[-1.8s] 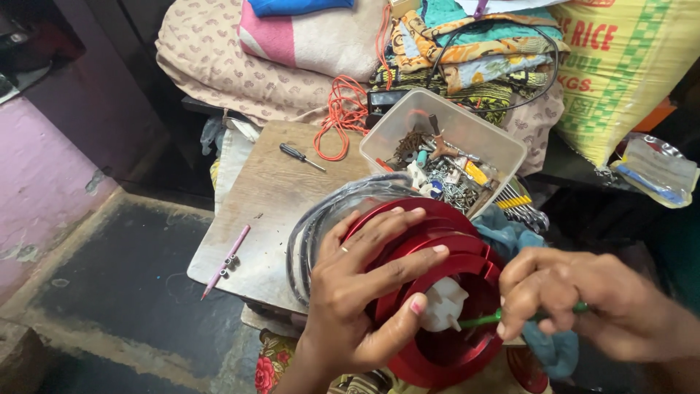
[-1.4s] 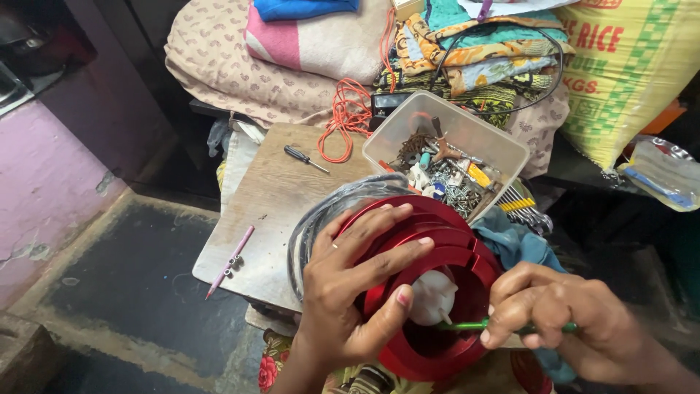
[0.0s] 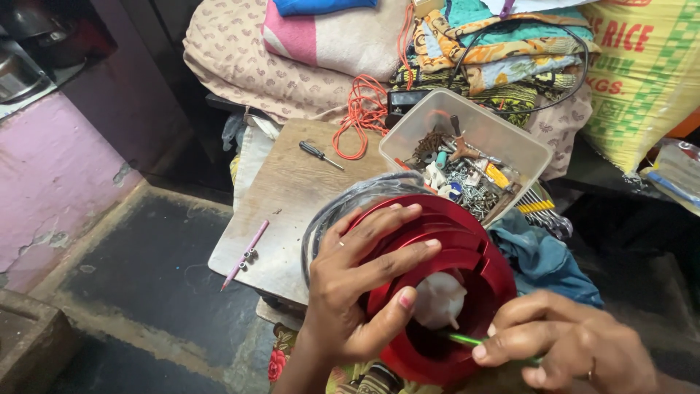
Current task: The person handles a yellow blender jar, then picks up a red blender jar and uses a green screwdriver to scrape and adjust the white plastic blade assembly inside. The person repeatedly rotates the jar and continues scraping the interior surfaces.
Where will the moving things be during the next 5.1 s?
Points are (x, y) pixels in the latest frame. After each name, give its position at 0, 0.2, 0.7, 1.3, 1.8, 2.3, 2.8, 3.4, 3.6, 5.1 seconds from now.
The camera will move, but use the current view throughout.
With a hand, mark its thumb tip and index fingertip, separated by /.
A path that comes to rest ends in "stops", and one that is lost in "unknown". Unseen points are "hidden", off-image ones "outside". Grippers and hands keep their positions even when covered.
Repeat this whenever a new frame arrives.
red and steel blender body with white coupler: (422, 282) (424, 280) (435, 281) (449, 282) (446, 289) (458, 297) (445, 302) (446, 280) (439, 266) (468, 190)
green screwdriver: (498, 348) (532, 332) (543, 316) (503, 357) (464, 358) (603, 285) (486, 276) hidden hidden (506, 335)
left hand: (411, 295)/(431, 242) (418, 289)/(437, 235) (441, 295)/(463, 242) (442, 291)/(466, 239) (436, 293)/(458, 240) (446, 307)/(475, 254) (415, 297)/(433, 244) (407, 262)/(393, 207) (309, 234)/(301, 211) (627, 271)/(581, 233)
right hand: (536, 369)/(545, 362) (569, 333)/(575, 353) (555, 322)/(588, 320) (525, 383)/(547, 379) outside/(475, 376) (656, 294)/(653, 281) (496, 290)/(494, 283) (448, 356)/(480, 291) (462, 356)/(499, 315) (509, 165)/(451, 150)

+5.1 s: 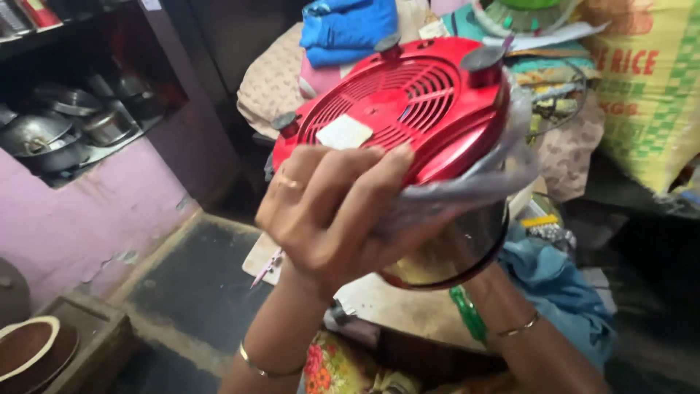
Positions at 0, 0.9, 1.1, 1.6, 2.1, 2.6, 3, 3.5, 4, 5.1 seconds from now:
red and steel blender body with white coupler: (410, 164) (396, 270) (398, 262) (393, 237) (401, 222) (413, 221) (416, 247) (421, 251) (421, 225) (428, 235)
green screwdriver: (459, 298) (459, 298) (459, 298) (459, 298) hidden hidden hidden hidden hidden (548, 314)
left hand: (451, 180)/(391, 139) (310, 212)/(319, 222) (320, 210)/(332, 222) (326, 195)/(352, 212) (362, 195)/(371, 162) (402, 218)/(415, 190) (406, 227)/(421, 205) (413, 240)/(429, 214) (402, 236)/(414, 193) (411, 256)/(427, 213)
right hand: (473, 160)/(425, 148) (488, 264)/(462, 222) (476, 269)/(457, 213) (431, 249)/(448, 184) (444, 252)/(447, 203) (473, 281)/(478, 236) (483, 284)/(478, 253) (488, 291)/(478, 254) (527, 291)/(523, 280) (576, 298)/(570, 271)

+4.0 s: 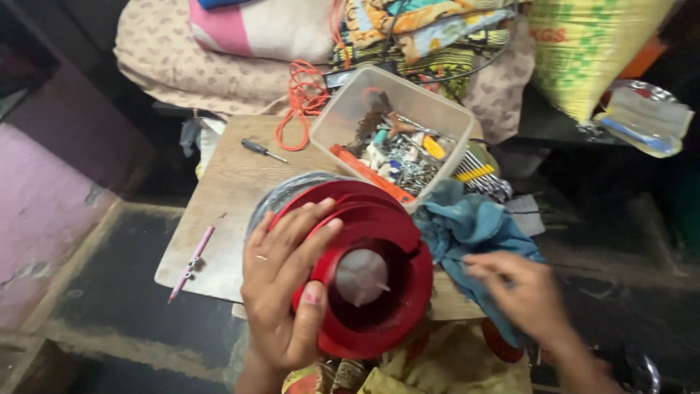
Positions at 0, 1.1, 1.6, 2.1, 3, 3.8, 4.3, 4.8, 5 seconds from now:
red and steel blender body with white coupler: (345, 263) (356, 271) (341, 278) (316, 280) (296, 280) (298, 279) (300, 277) (306, 272) (308, 270)
green screwdriver: hidden (500, 318) (433, 332) (436, 301) (429, 289) (427, 278) (434, 263) (434, 272) (437, 264)
left hand: (322, 283)/(331, 220) (338, 304)/(351, 242) (333, 310)/(346, 241) (327, 305)/(340, 238) (323, 298)/(328, 231) (322, 296)/(326, 229) (325, 294)/(328, 227) (340, 272)/(321, 202) (338, 272)/(322, 204)
right hand: (478, 270)/(473, 258) (527, 292)/(519, 265) (483, 352)/(440, 326) (478, 358)/(452, 296) (431, 293)/(432, 284) (440, 272)/(437, 262) (451, 257)/(452, 246) (439, 259)/(446, 256) (443, 258)/(449, 252)

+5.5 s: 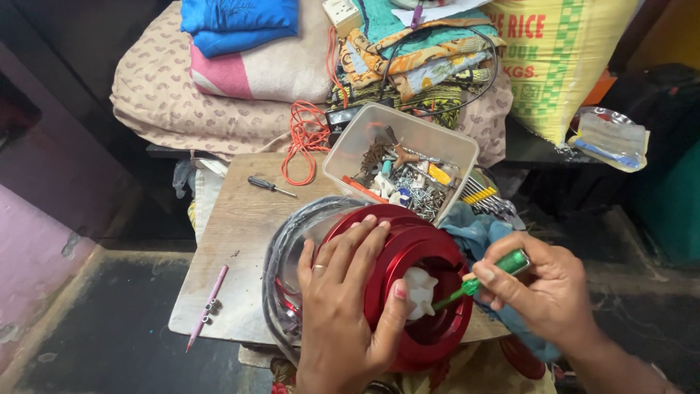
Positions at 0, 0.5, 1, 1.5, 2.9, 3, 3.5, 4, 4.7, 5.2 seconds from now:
green screwdriver: (481, 281) (490, 284) (485, 292) (482, 289) (491, 287) (500, 280) (458, 268) (469, 270) (470, 287) (455, 264)
left hand: (401, 288)/(381, 224) (399, 283)/(381, 222) (399, 287)/(383, 226) (377, 276)/(382, 225) (375, 276)/(384, 229) (372, 274)/(381, 230) (358, 262)/(366, 220) (359, 259)/(369, 217) (354, 258)/(364, 216) (358, 261)/(369, 218)
right hand: (485, 270)/(486, 271) (498, 275)/(503, 276) (489, 287)/(499, 281) (485, 306)/(500, 284) (503, 295)/(506, 293) (511, 293)/(517, 287) (464, 281)/(472, 279) (477, 281)/(489, 275) (470, 296)/(473, 283) (467, 267)/(465, 257)

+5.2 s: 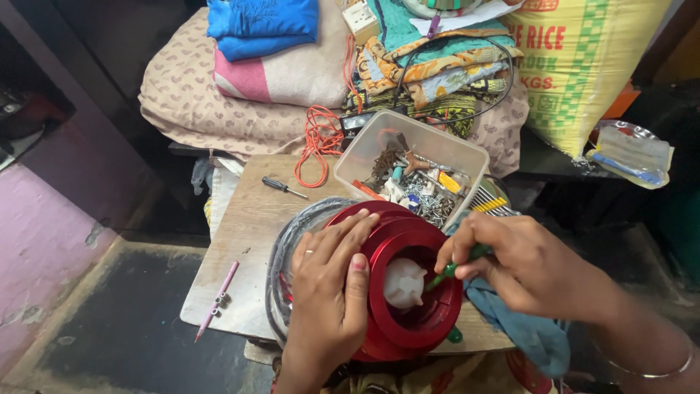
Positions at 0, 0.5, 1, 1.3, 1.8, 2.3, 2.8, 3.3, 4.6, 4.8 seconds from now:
green screwdriver: (455, 266) (448, 257) (456, 261) (462, 265) (470, 267) (466, 284) (465, 280) (471, 280) (453, 299) (422, 323)
left hand: (360, 257)/(373, 217) (363, 257)/(372, 216) (362, 258)/(373, 217) (364, 258)/(374, 218) (365, 254)/(374, 215) (360, 250)/(372, 212) (364, 254)/(376, 216) (365, 257)/(378, 217) (341, 242)/(357, 209) (340, 237)/(355, 205)
right hand: (468, 270)/(465, 259) (447, 256)/(451, 243) (453, 254)/(460, 244) (465, 259)/(469, 250) (464, 281)/(476, 272) (462, 291)/(473, 279) (469, 280)/(479, 276) (489, 275)/(489, 276) (460, 300)/(470, 302) (431, 331)/(440, 329)

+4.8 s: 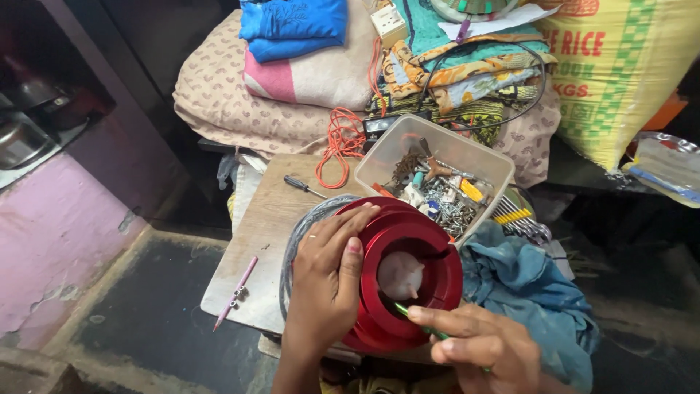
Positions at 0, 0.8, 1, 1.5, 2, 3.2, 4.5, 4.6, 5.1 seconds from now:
green screwdriver: (432, 331) (433, 303) (434, 273) (444, 246) (442, 290) (496, 240) (497, 216) (499, 216) (485, 206)
left hand: (355, 240)/(371, 208) (347, 228)/(366, 200) (347, 229)/(364, 200) (347, 230)/(365, 201) (350, 233)/(367, 205) (359, 246)/(370, 212) (383, 262)/(388, 221) (397, 270)/(386, 220) (400, 274)/(383, 219)
right hand: (442, 339)/(451, 338) (413, 306)/(427, 298) (411, 268)/(426, 264) (430, 246)/(449, 240) (428, 292)/(442, 289) (503, 236)/(515, 225) (516, 199)/(513, 197) (517, 198)/(514, 197) (497, 192)/(501, 187)

